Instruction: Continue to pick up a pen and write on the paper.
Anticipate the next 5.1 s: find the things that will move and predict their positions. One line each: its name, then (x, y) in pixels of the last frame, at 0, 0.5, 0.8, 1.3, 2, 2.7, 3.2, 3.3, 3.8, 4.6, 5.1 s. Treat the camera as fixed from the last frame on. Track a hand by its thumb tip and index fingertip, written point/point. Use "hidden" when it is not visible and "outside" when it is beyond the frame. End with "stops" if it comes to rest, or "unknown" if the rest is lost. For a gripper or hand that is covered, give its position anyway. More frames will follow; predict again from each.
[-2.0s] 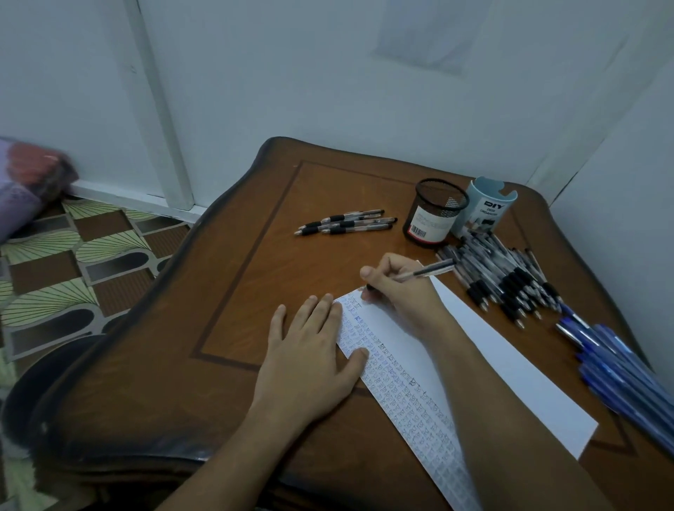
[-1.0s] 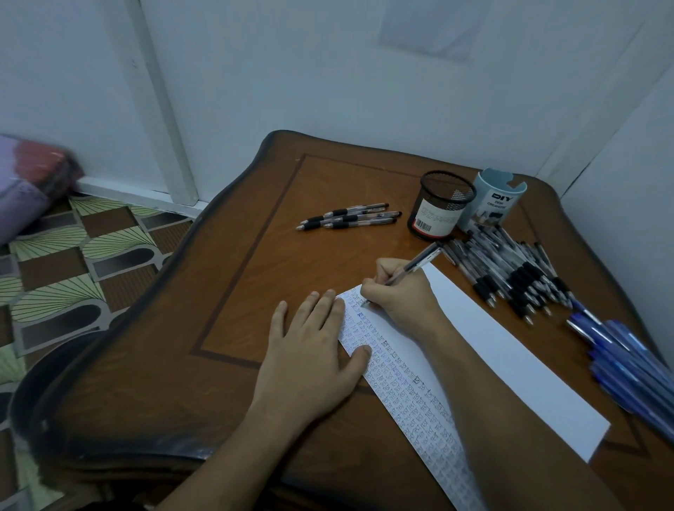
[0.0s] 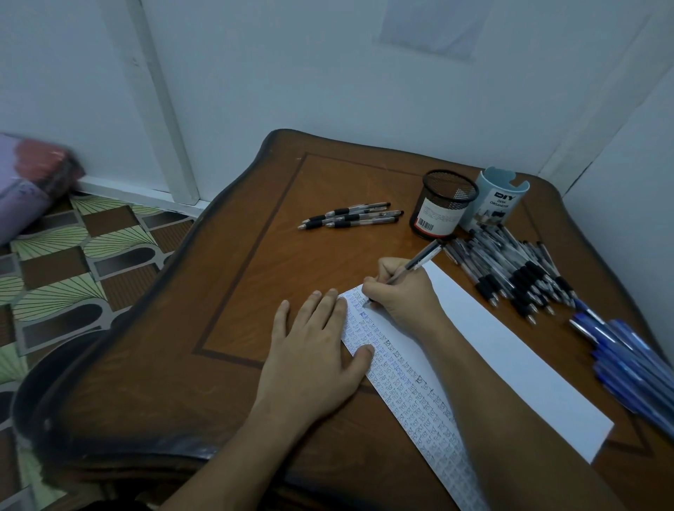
clear pen with black grip: (404, 271) (404, 272) (403, 272) (411, 270) (404, 271) (410, 269) (416, 266) (431, 266) (408, 267) stops
right hand: (362, 280)/(390, 292) (365, 280)/(393, 291) (364, 283)/(391, 291) (370, 278)/(398, 288) (368, 281)/(395, 290) (374, 280)/(402, 286) (379, 274)/(398, 283) (391, 261)/(399, 274) (371, 271)/(398, 285) (371, 275)/(399, 284) (410, 230)/(391, 239)

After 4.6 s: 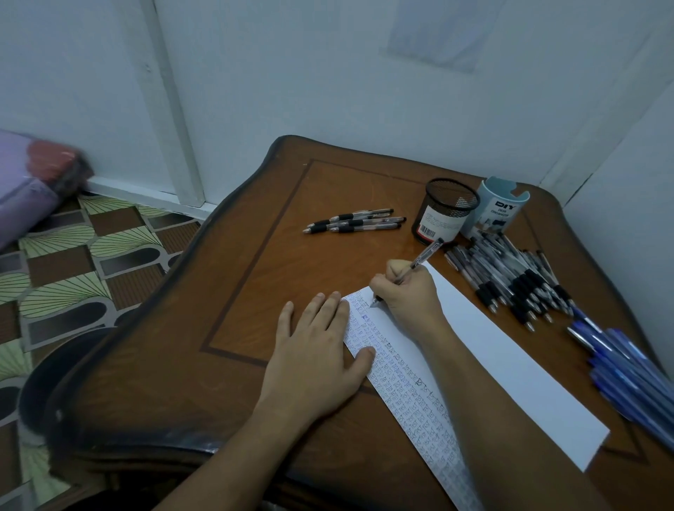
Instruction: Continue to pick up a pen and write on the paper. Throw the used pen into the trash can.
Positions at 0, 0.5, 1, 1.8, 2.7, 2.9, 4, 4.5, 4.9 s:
clear pen with black grip: (408, 272) (411, 270) (421, 282) (237, 292) hidden hidden hidden hidden hidden
clear pen with black grip: (376, 221) (376, 221) (376, 221) (376, 221) (376, 221) (376, 221) (370, 226) (428, 243) (425, 259)
left hand: (371, 343)/(348, 292) (369, 339)/(346, 288) (369, 338)/(345, 288) (144, 341)/(142, 308) (82, 322)/(83, 282) (206, 305)/(202, 270) (352, 331)/(344, 290) (353, 335)/(346, 293) (356, 340)/(346, 295)
right hand: (374, 279)/(401, 289) (412, 236)/(394, 244) (412, 253)/(390, 261) (216, 296)/(215, 279) (135, 282)/(136, 275) (254, 254)/(248, 250) (373, 234)/(366, 226) (422, 248)/(423, 247) (404, 274)/(405, 271)

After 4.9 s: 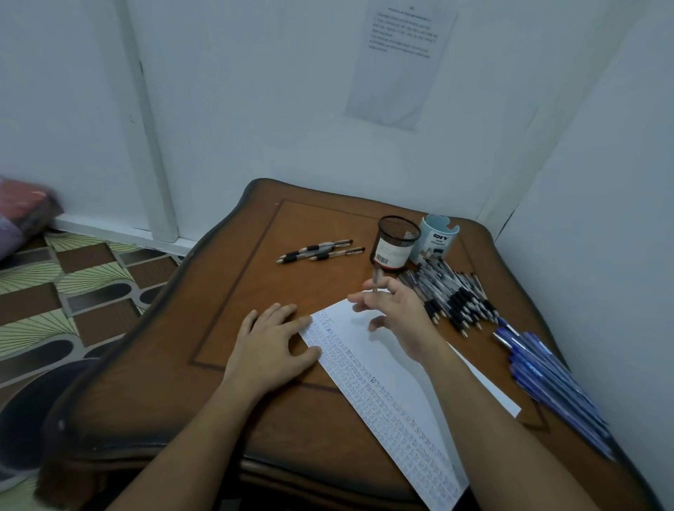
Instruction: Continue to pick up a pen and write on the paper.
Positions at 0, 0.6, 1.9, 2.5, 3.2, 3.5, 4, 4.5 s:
clear pen with black grip: (377, 280) (394, 271) (367, 296) stops
right hand: (359, 292)/(360, 290) (412, 246)/(389, 294) (334, 303)/(354, 310) (334, 302)/(355, 310) (339, 301)/(358, 309) stops

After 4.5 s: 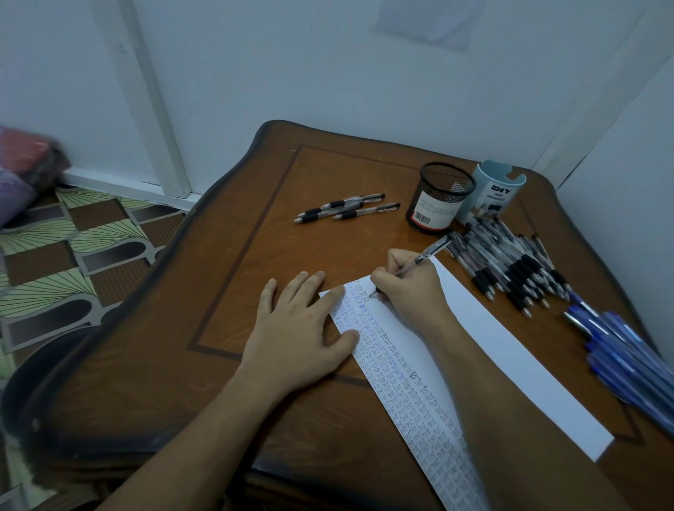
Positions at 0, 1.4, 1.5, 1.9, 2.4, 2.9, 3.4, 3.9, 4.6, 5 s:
clear pen with black grip: (411, 266) (410, 263) (410, 264) (422, 261) (411, 256) (478, 264) hidden hidden hidden hidden
clear pen with black grip: (368, 212) (368, 212) (368, 212) (368, 212) (368, 212) (368, 212) (368, 212) (368, 212) (395, 217) (414, 222)
right hand: (374, 272)/(400, 282) (375, 272)/(400, 281) (374, 274)/(398, 282) (384, 256)/(400, 273) (410, 224)/(385, 227) (474, 261)/(461, 254) (497, 234)/(498, 226) (410, 232)/(401, 222) (395, 207)/(385, 197) (409, 226)/(394, 228)

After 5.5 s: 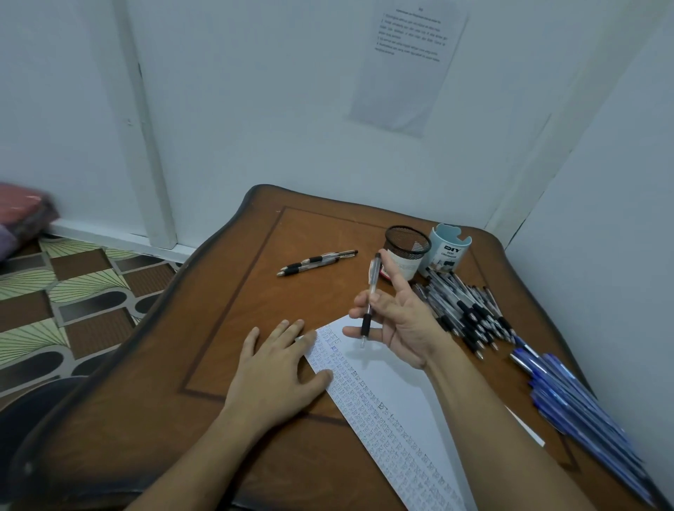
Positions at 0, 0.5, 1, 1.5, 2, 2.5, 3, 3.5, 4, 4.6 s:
clear pen with black grip: (371, 297) (385, 301) (385, 314) (376, 314) (374, 316) (375, 315) (376, 314) (377, 314) (379, 314) (374, 315)
right hand: (362, 300)/(374, 249) (379, 291)/(384, 286) (354, 305)/(360, 317) (343, 323)/(359, 329) (342, 324)/(365, 328) stops

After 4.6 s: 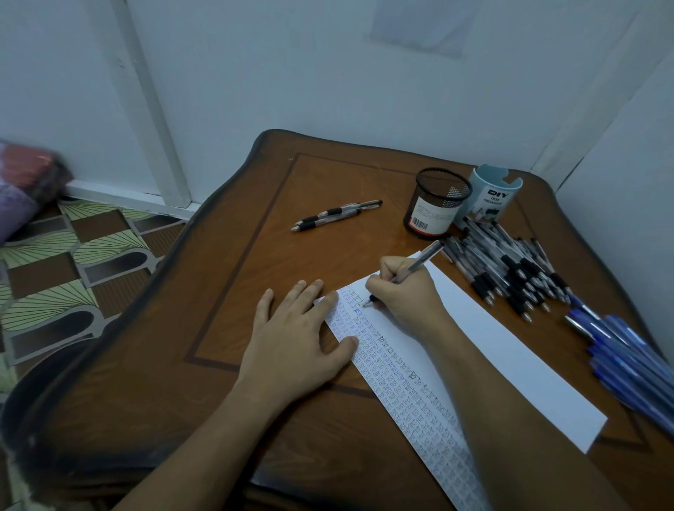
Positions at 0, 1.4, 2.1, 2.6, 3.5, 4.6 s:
clear pen with black grip: (403, 274) (404, 274) (406, 268) (399, 270) (430, 257) (470, 262)
right hand: (370, 282)/(395, 289) (369, 283)/(393, 290) (361, 251)/(376, 278) (360, 283)/(391, 289) (441, 224)/(412, 244) (474, 261)/(468, 250)

